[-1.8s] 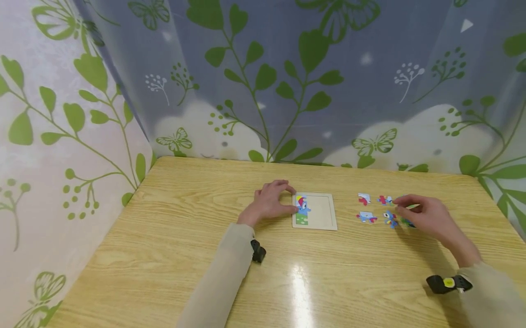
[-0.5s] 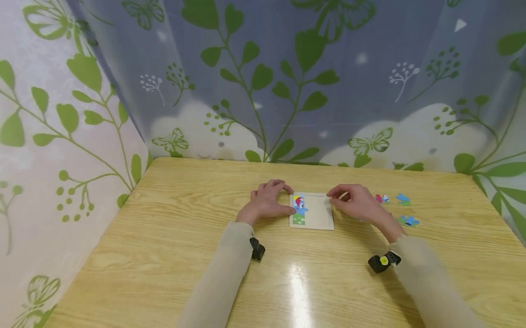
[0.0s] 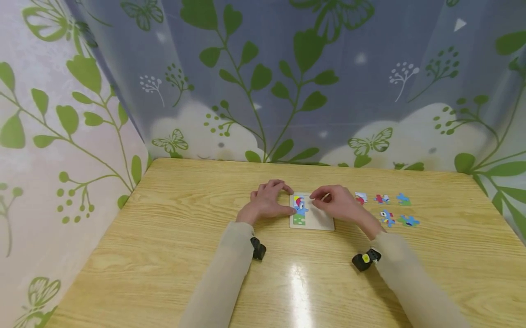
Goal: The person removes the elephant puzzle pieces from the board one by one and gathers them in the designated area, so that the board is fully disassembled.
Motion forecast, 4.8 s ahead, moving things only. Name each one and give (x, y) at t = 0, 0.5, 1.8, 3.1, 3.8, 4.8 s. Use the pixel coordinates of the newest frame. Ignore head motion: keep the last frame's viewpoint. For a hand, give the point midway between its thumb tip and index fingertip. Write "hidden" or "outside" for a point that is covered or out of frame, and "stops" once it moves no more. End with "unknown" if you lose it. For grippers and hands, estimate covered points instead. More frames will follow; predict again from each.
yellow and red puzzle piece: (299, 200) (299, 200) (299, 199) (300, 199) (300, 199) (323, 209)
right hand: (310, 199) (305, 201) (302, 201) (302, 193) (303, 193) (325, 203)

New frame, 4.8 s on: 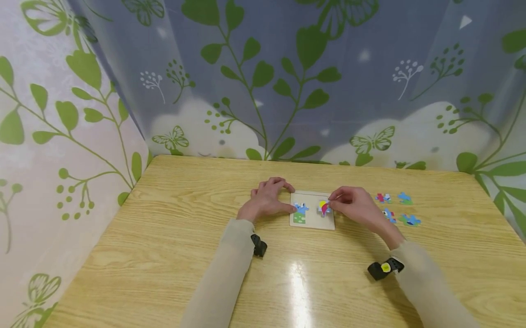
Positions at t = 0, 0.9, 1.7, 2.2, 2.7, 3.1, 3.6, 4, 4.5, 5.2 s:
yellow and red puzzle piece: (324, 208) (349, 217) (364, 229) (367, 235) stops
right hand: (326, 201) (349, 210) (362, 221) (365, 226) (365, 227) (365, 226) (361, 220) (347, 214) (321, 208) (305, 202)

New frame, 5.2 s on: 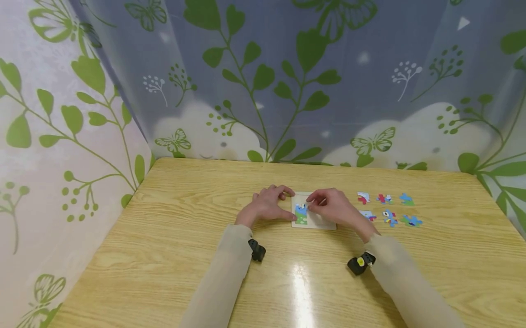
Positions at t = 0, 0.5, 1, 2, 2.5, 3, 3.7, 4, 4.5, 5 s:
blue and white puzzle piece: (302, 210) (301, 209) (301, 208) (301, 209) (302, 208) (313, 210) (331, 215) (340, 218) (359, 222) (374, 227)
right hand: (306, 203) (303, 206) (304, 205) (303, 204) (305, 203) (316, 206) (334, 209) (342, 212) (359, 216) (374, 219)

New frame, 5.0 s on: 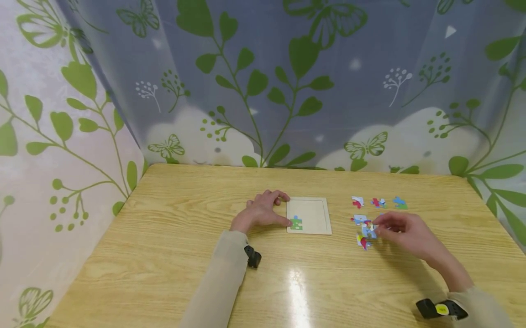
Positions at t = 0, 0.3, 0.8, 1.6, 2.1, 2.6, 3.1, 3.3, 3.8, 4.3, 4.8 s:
blue and white puzzle piece: (369, 231) (375, 233) (385, 240) (391, 242) stops
right hand: (368, 223) (374, 226) (383, 232) (388, 235) (388, 235) (385, 232) (369, 225) (359, 223) (340, 221) (316, 219) (302, 218)

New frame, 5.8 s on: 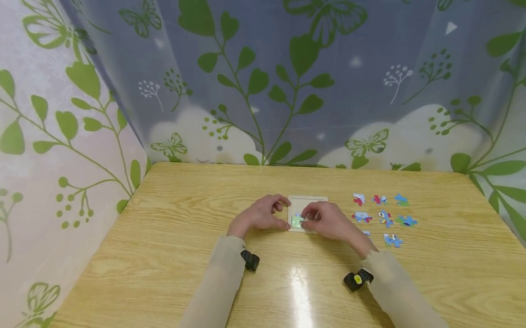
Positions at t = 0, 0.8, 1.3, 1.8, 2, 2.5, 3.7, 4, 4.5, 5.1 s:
green puzzle piece: (297, 221) (297, 222) (303, 221) (316, 222) (322, 223) (338, 226) (381, 231) (394, 234) (411, 238) (418, 243)
right hand: (301, 219) (302, 217) (306, 216) (319, 217) (324, 217) (339, 219) (379, 223) (392, 226) (408, 231) (413, 235)

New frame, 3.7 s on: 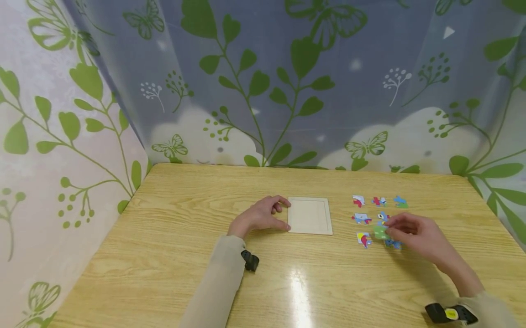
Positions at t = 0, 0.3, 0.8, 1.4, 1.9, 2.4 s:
green puzzle piece: (381, 232) (393, 236) (410, 239) (417, 244) stops
right hand: (379, 224) (391, 227) (407, 232) (412, 236) stops

